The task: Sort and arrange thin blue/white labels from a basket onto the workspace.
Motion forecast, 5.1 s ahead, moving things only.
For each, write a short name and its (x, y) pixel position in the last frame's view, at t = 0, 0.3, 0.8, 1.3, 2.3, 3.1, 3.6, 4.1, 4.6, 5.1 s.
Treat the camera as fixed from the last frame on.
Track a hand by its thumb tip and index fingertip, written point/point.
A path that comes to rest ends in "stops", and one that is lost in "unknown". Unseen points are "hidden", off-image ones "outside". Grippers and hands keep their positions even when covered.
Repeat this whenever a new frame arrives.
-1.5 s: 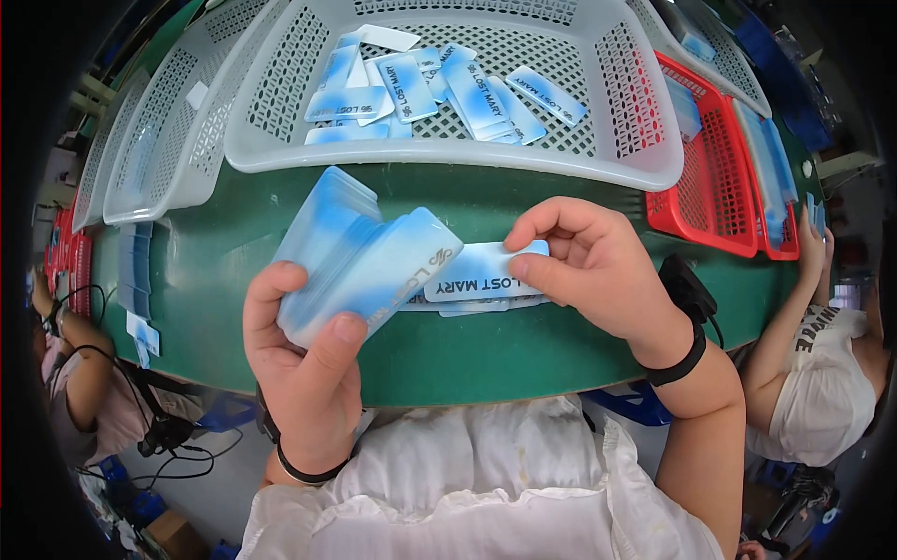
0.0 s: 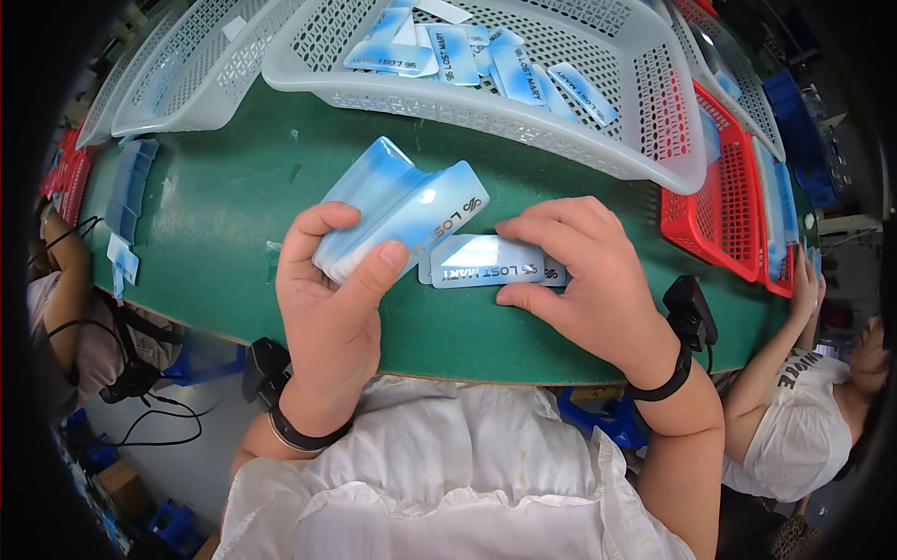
stack of blue and white labels: (397, 214) (382, 210) (260, 238) (265, 257) (265, 253) (268, 248) (269, 250) (274, 246) stops
left hand: (392, 250)/(354, 209) (401, 257)/(363, 224) (305, 271)/(264, 253) (308, 292)/(272, 267) (310, 288)/(273, 262) (314, 281)/(281, 253) (314, 283)/(281, 255) (319, 280)/(289, 249) (323, 281)/(292, 252) (328, 283)/(293, 256)

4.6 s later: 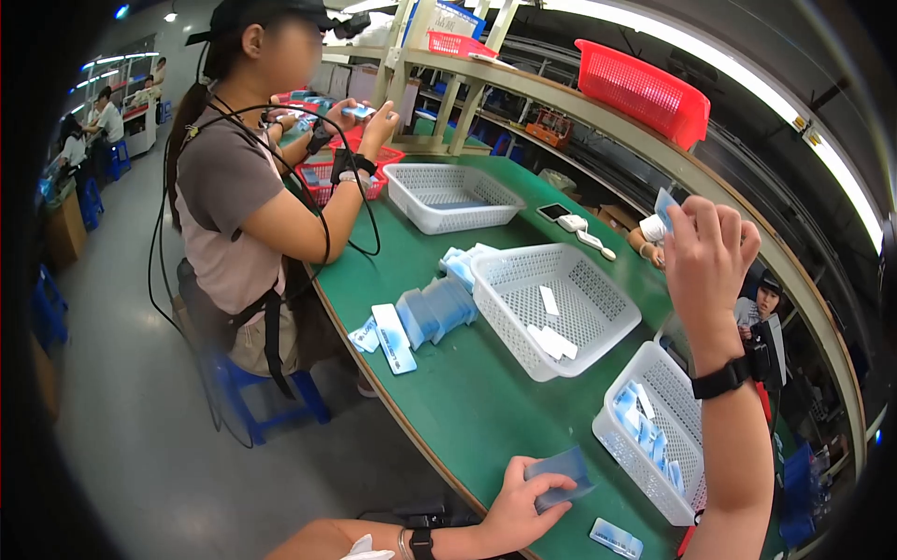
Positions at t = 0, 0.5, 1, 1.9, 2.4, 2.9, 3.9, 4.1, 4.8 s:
stack of blue and white labels: (558, 477) (564, 479) (556, 476) (738, 508) (686, 554) (633, 495) (623, 481) (606, 473) (584, 455)
blue and white LOST MARY label: (669, 211) (828, 349) (730, 530) (690, 550) (666, 559) (688, 552) (793, 522) (794, 513) (781, 511)
left hand: (570, 506)/(571, 486) (574, 509)/(575, 489) (562, 505)/(562, 484) (730, 541)/(733, 503) (683, 553)/(687, 540) (606, 530)/(636, 475) (618, 503)/(627, 443) (597, 499)/(604, 443) (584, 478)/(587, 422)
right hand: (681, 230)/(682, 213) (838, 374)/(848, 347) (720, 545)/(743, 530) outside outside outside (779, 533)/(798, 526) (786, 531)/(812, 516) (760, 527)/(771, 524)

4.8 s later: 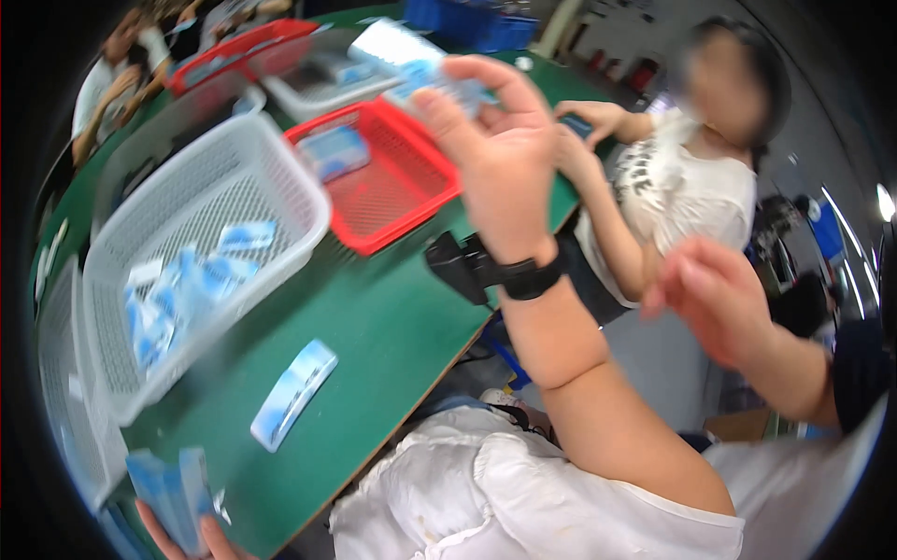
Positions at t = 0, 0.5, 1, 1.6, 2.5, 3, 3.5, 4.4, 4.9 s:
stack of blue and white labels: (171, 497) (125, 512) (101, 481) (91, 436) hidden (128, 536) (119, 524) (207, 430) (219, 429)
blue and white LOST MARY label: (418, 67) (246, 316) (271, 269) (224, 391) (226, 460) (246, 436) (363, 114) (284, 350) (303, 385)
right hand: (409, 131)/(434, 97) outside/(309, 556) outside outside outside (187, 387)/(188, 398) (364, 163)/(366, 142) (320, 357)/(275, 304) (338, 382)/(289, 346)

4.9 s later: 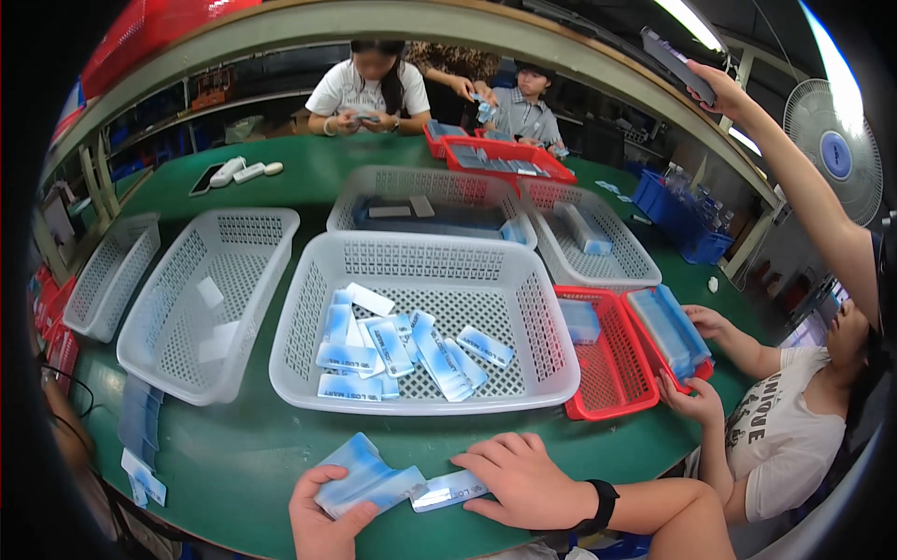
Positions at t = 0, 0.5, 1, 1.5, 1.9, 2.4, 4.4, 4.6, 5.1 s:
stack of blue and white labels: (364, 479) (375, 474) (381, 489) (410, 479) (412, 488) (395, 483) (380, 475) (371, 471) (416, 480)
blue and white LOST MARY label: hidden hidden hidden (431, 487) (435, 501) (445, 492) (456, 484) (463, 487) (464, 493)
blue and white LOST MARY label: hidden hidden hidden hidden hidden hidden (395, 482) (385, 475) (440, 500)
left hand: (375, 509)/(340, 466) (374, 493)/(348, 455) (390, 505)/(363, 478) (417, 498)/(387, 473) (419, 511)/(386, 482) (401, 494)/(374, 465) (378, 485)/(347, 462) (367, 476)/(333, 457) (429, 499)/(397, 472)
right hand: (477, 502)/(462, 461) (502, 514)/(507, 440) (471, 520)/(460, 459) (483, 502)/(471, 445) (476, 502)/(479, 459) (476, 477)/(477, 461) (490, 467)/(487, 458) (490, 475)/(493, 457) (478, 492)/(476, 470)

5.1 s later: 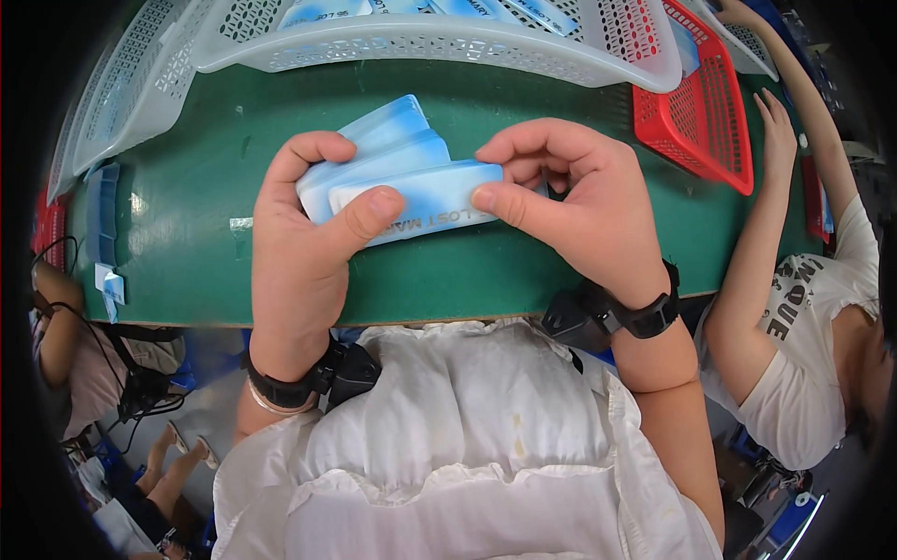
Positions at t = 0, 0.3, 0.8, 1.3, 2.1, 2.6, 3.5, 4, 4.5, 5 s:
stack of blue and white labels: (378, 161) (375, 166) (345, 160) (336, 152) (365, 170) (339, 179) (316, 177) (331, 187) (342, 130) (362, 160)
blue and white LOST MARY label: (418, 202) (446, 192) (475, 167) (449, 192) hidden hidden hidden hidden hidden hidden
blue and white LOST MARY label: hidden hidden hidden (358, 162) (426, 208) (420, 184) (453, 230) stops
blue and white LOST MARY label: hidden hidden hidden hidden hidden hidden (329, 174) (345, 173) (368, 128) (390, 154)
left hand: (394, 196)/(351, 151) (373, 181)/(344, 146) (337, 162)/(308, 139) (314, 157)/(290, 142) (359, 194)/(327, 158) (330, 181)/(297, 152) (296, 190)/(288, 145) (307, 176)/(310, 141) (344, 137)/(335, 100) (359, 161)/(363, 125)
right hand: (485, 197)/(488, 159) (504, 177)/(504, 154) (531, 151)/(525, 136) (494, 185)/(505, 152) (481, 184)/(486, 181) (432, 308)/(454, 122) (449, 280)/(430, 133) (505, 267)/(497, 173) (525, 143)/(519, 100) (515, 143)/(513, 143)

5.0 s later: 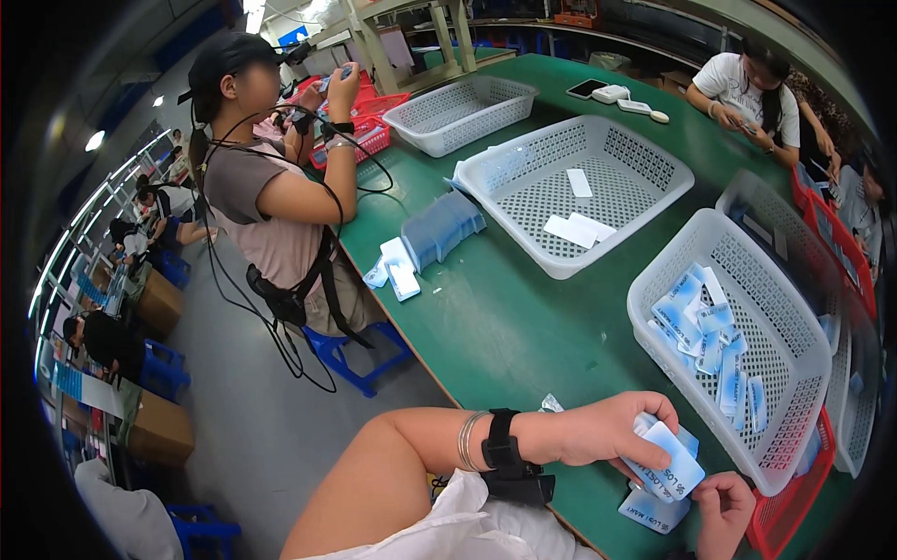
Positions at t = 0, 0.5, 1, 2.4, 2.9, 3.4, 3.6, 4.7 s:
stack of blue and white labels: (664, 456) (659, 459) (662, 455) (647, 440) (656, 450) (668, 463) (661, 453) (656, 449)
blue and white LOST MARY label: (669, 459) (657, 463) (665, 470) (653, 504) (653, 504) (653, 504) (653, 504) hidden
blue and white LOST MARY label: hidden hidden (647, 481) (640, 455) (651, 465) (666, 483) (675, 483) (656, 506)
blue and white LOST MARY label: hidden hidden hidden hidden hidden hidden (651, 457) (673, 488)
left hand: (670, 461)/(674, 437) (661, 474)/(666, 439) (667, 459)/(669, 438) (645, 429)/(645, 407) (657, 435)/(656, 416) (668, 458)/(671, 439) (658, 452)/(665, 432) (655, 450)/(659, 425)
right hand: (706, 488)/(705, 486) (670, 505)/(695, 476) (690, 481)/(689, 473) (660, 521)/(687, 488) (690, 505)/(697, 477) (686, 496)/(694, 481) (698, 491)/(700, 479) (701, 492)/(698, 490)

